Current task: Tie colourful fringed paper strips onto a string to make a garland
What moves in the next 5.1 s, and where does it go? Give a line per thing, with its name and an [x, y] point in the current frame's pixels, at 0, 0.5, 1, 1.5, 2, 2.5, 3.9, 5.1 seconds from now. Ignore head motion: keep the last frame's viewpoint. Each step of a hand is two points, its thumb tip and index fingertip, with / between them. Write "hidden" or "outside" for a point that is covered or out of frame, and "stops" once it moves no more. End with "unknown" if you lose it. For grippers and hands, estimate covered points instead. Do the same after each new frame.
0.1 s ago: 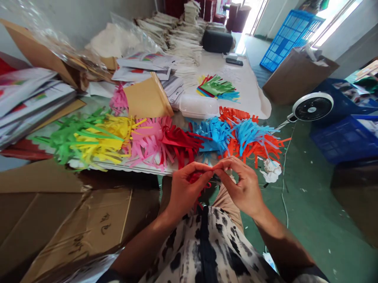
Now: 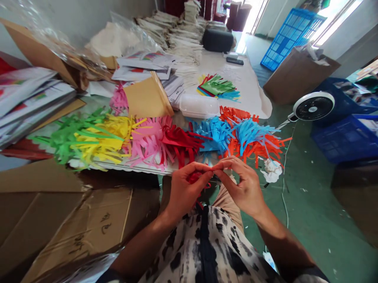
red fringed paper tassel: [197, 179] [201, 180] [206, 178] [210, 177] [211, 178] [222, 182] [229, 124] [229, 124]
left hand: [215, 172]/[213, 172] [217, 173]/[211, 167] [222, 172]/[216, 171] [228, 172]/[217, 172] [226, 174]/[226, 168] [226, 176]/[227, 181] [168, 141]/[166, 139] [172, 146]/[172, 138]
right hand: [217, 170]/[214, 170] [218, 171]/[216, 172] [224, 171]/[222, 170] [229, 172]/[225, 171] [233, 172]/[232, 174] [241, 171]/[240, 166] [175, 143]/[177, 146] [178, 140]/[177, 143]

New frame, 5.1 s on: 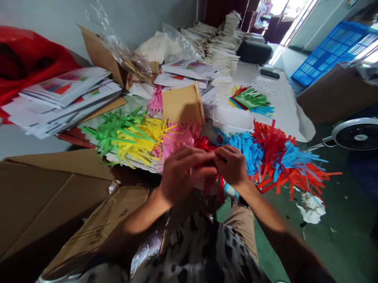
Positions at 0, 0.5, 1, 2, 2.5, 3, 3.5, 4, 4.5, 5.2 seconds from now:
red fringed tissue paper sheet: [210, 161] [211, 163] [210, 164] [211, 162] [211, 159] [211, 145] [326, 99] outside outside [307, 211]
right hand: [211, 153]/[209, 156] [213, 150]/[211, 154] [214, 151]/[212, 153] [216, 147]/[214, 149] [218, 142]/[216, 146] [224, 126]/[221, 128] outside/[365, 89] outside outside [329, 212]/[322, 211]

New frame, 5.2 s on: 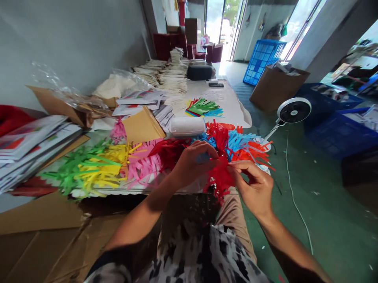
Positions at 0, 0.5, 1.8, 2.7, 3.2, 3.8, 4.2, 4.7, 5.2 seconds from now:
red fringed tissue paper sheet: [221, 173] [220, 190] [217, 186] [214, 183] [217, 182] [212, 180] [213, 179] [216, 181] [216, 182]
left hand: [222, 161]/[216, 161] [223, 174]/[218, 170] [210, 196]/[215, 193] [206, 178]/[201, 183] [208, 185]/[217, 185] [199, 186]/[208, 185] [202, 189]/[210, 184] [209, 194]/[213, 183] [211, 188]/[212, 184]
right hand: [232, 168]/[229, 169] [225, 178]/[231, 184] [232, 196]/[224, 191] [225, 181]/[226, 184] [230, 181]/[231, 181] [225, 190]/[219, 183] [226, 190]/[221, 185] [226, 192]/[224, 186] [222, 197]/[217, 190]

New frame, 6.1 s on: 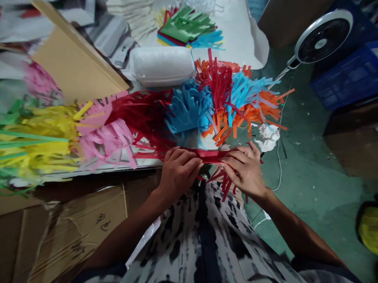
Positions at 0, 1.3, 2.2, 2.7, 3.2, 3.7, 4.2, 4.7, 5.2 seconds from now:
red fringed tissue paper sheet: [211, 156] [209, 157] [208, 160] [204, 161] [204, 160] [201, 161] [206, 162] stops
left hand: [201, 163]/[202, 163] [191, 164]/[203, 162] [195, 165]/[196, 165] [194, 165]/[194, 165] [192, 158]/[188, 160] [180, 166]/[190, 164] [204, 165]/[205, 164] [201, 163]/[199, 163] [197, 158]/[192, 158]
right hand: [223, 163]/[221, 160] [230, 164]/[221, 161] [233, 163]/[224, 159] [216, 163]/[215, 162] [218, 157]/[223, 160] [224, 164]/[213, 161] [216, 166]/[211, 161] [216, 161]/[215, 161] [216, 159]/[217, 158]

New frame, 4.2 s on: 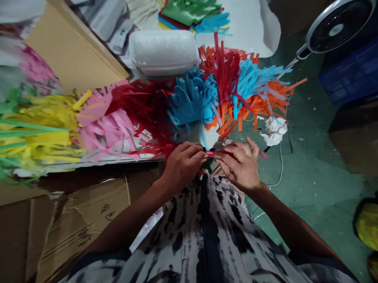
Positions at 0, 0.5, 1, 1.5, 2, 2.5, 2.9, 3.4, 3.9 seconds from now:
red fringed tissue paper sheet: [210, 155] [209, 154] [208, 153] [207, 153] [210, 161] [206, 180] [223, 177] [204, 171] [156, 145]
left hand: [208, 157]/[209, 157] [205, 156]/[203, 156] [201, 151]/[196, 151] [191, 147]/[193, 144] [204, 165]/[208, 164] [224, 168]/[214, 164] [239, 164]/[230, 161] [224, 146]/[215, 148] [157, 119]/[158, 124]
right hand: [219, 159]/[215, 154] [221, 155]/[219, 154] [220, 152]/[221, 151] [226, 153]/[220, 151] [217, 161]/[212, 161] [237, 159]/[229, 159] [242, 146]/[240, 153] [221, 137]/[224, 148] [172, 59]/[175, 57]

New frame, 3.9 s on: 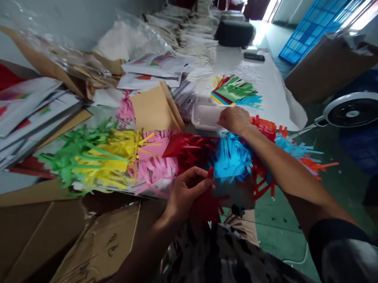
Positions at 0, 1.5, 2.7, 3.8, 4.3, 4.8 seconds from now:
red fringed tissue paper sheet: [207, 203] [223, 230] [245, 250] [248, 242] [246, 244] [254, 242]
left hand: [214, 180]/[208, 180] [236, 225]/[239, 226] [255, 243]/[258, 250] [257, 236]/[258, 242] [260, 247]/[254, 249] [259, 243]/[255, 247]
right hand: [219, 122]/[221, 120] [243, 222]/[241, 220] [272, 244]/[271, 247] [266, 241]/[267, 235] [263, 249]/[265, 250] [269, 250]/[260, 242]

